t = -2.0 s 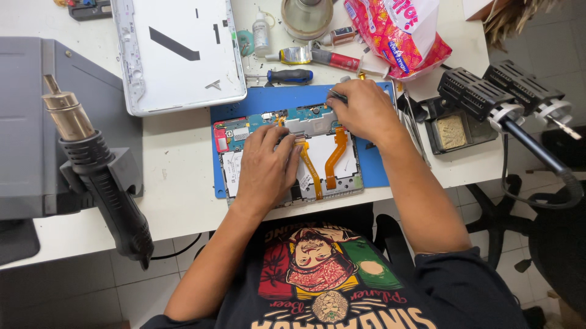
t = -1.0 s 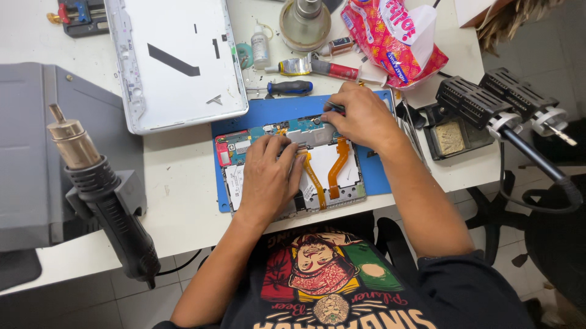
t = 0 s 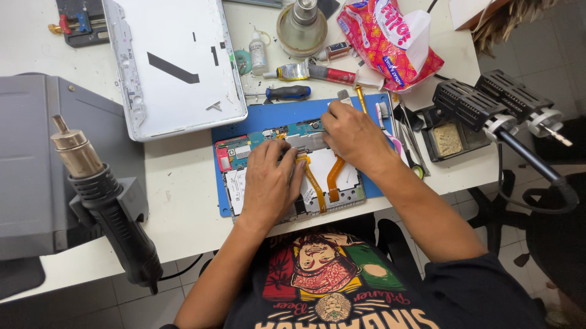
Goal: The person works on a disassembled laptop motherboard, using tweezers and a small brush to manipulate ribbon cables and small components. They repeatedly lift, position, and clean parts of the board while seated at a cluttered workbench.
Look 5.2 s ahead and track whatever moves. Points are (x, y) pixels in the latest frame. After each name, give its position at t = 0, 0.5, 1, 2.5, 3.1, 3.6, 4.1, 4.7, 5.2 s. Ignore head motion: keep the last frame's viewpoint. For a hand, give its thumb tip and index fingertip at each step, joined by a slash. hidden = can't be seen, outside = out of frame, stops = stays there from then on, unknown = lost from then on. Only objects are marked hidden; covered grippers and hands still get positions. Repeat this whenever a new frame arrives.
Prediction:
metal tweezers: (329, 117) (328, 121) (270, 103) (296, 136) (289, 153) (283, 153) (283, 154) (300, 140) (290, 150)
thin metal strip: hidden hidden (248, 104) (225, 96) stops
left hand: (302, 161)/(295, 151) (303, 162)/(295, 151) (302, 173)/(296, 152) (292, 173)/(289, 157) stops
right hand: (328, 131)/(328, 125) (328, 124)/(326, 118) (257, 103)/(265, 108) (296, 139)/(291, 133) (296, 143)/(292, 139) (295, 146)/(289, 139) (290, 144)/(289, 139) (299, 135)/(300, 130) (291, 140)/(289, 135)

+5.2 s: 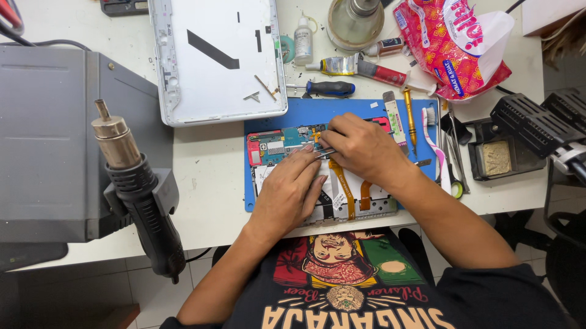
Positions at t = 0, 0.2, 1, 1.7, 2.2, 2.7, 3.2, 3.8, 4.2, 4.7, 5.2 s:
metal tweezers: (326, 152) (321, 153) (336, 137) (325, 137) stops

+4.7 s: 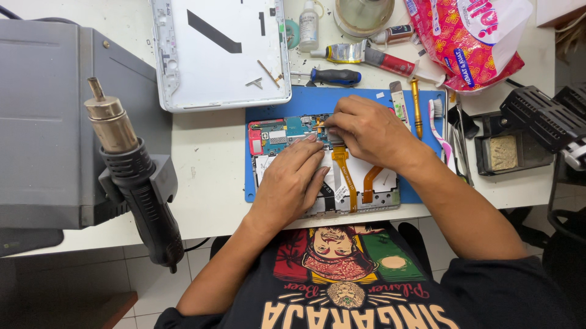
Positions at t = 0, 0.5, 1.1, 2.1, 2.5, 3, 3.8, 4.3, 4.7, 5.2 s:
metal tweezers: (328, 127) (328, 127) (298, 97) (378, 110) (348, 128) (338, 125) (337, 123) (337, 121) (338, 124) (346, 120)
short orange flex cable: (320, 128) (320, 128) (284, 94) (265, 92) stops
right hand: (332, 126)/(330, 126) (332, 122)/(330, 123) (300, 97)/(298, 96) (380, 110)/(372, 105) (350, 131)/(347, 125) (345, 127)/(343, 122) (346, 124)/(342, 120) (347, 120)/(342, 117) (348, 123)/(342, 121) (349, 123)/(342, 116)

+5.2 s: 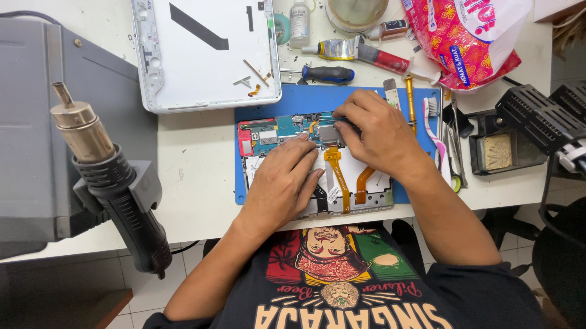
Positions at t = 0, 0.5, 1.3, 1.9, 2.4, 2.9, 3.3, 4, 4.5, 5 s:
metal tweezers: (339, 119) (330, 124) (326, 125) (325, 120) (332, 105) (291, 88) (281, 80) (328, 132) (330, 130) (311, 140)
orange flex cable with black tip: (313, 125) (313, 125) (313, 125) (313, 124) (311, 111) (270, 98) (262, 82) stops
left hand: (323, 169)/(319, 150) (326, 153)/(318, 130) (327, 156)/(317, 133) (321, 157)/(315, 138) (315, 161)/(309, 151) (311, 165)/(305, 154) (307, 168)/(300, 165) (308, 167)/(300, 165) (309, 175)/(305, 169) (254, 152)/(254, 149)
right hand: (342, 122)/(335, 114) (343, 120)/(339, 122) (341, 119)/(338, 123) (336, 119)/(331, 116) (335, 105)/(329, 99) (296, 93)/(291, 87) (292, 85)/(287, 73) (332, 136)/(328, 129) (335, 135)/(327, 125) (312, 144)/(305, 135)

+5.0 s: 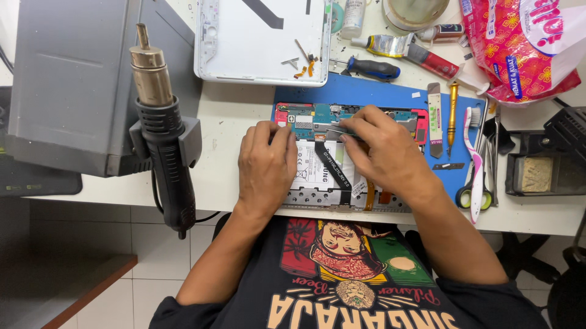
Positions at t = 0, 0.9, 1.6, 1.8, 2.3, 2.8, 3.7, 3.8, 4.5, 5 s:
metal tweezers: (346, 132) (305, 121) (300, 124) (299, 123) (301, 125) (301, 126) (300, 130) (300, 130) (298, 127) (334, 113)
right hand: (346, 135)/(340, 126) (314, 120)/(313, 117) (305, 129)/(308, 128) (302, 129)/(305, 129) (300, 130)/(305, 131) (298, 130)/(305, 129) (294, 129)/(301, 128) (295, 130)/(300, 128) (294, 127)/(301, 126) (333, 121)/(338, 118)

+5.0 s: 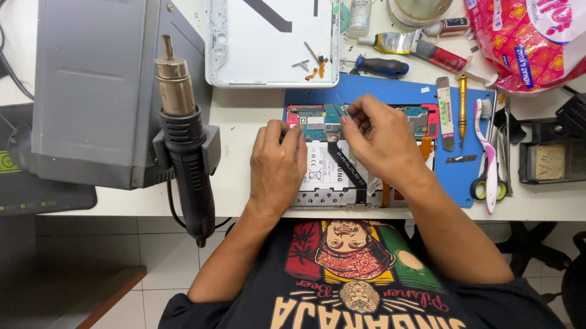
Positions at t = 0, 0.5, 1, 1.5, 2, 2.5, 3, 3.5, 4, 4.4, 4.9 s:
metal tweezers: (346, 112) (378, 128) (364, 134) (363, 134) (346, 157) (349, 154) (347, 151) (348, 153) (350, 154) (371, 154) (436, 130)
left hand: (298, 134)/(299, 130) (298, 132)/(297, 131) (300, 131)/(299, 129) (288, 132)/(293, 120) (304, 132)/(300, 125) (302, 134)/(298, 125) (298, 130)/(298, 126) (301, 132)/(296, 129) (296, 131)/(296, 131) (323, 126)/(313, 122) (407, 173)/(416, 153)
right hand: (345, 121)/(350, 117) (367, 121)/(366, 119) (356, 132)/(356, 129) (359, 134)/(354, 127) (351, 162)/(353, 156) (355, 160)/(352, 150) (355, 158)/(352, 148) (355, 158)/(352, 148) (355, 160)/(352, 149) (382, 149)/(378, 143) (434, 133)/(434, 131)

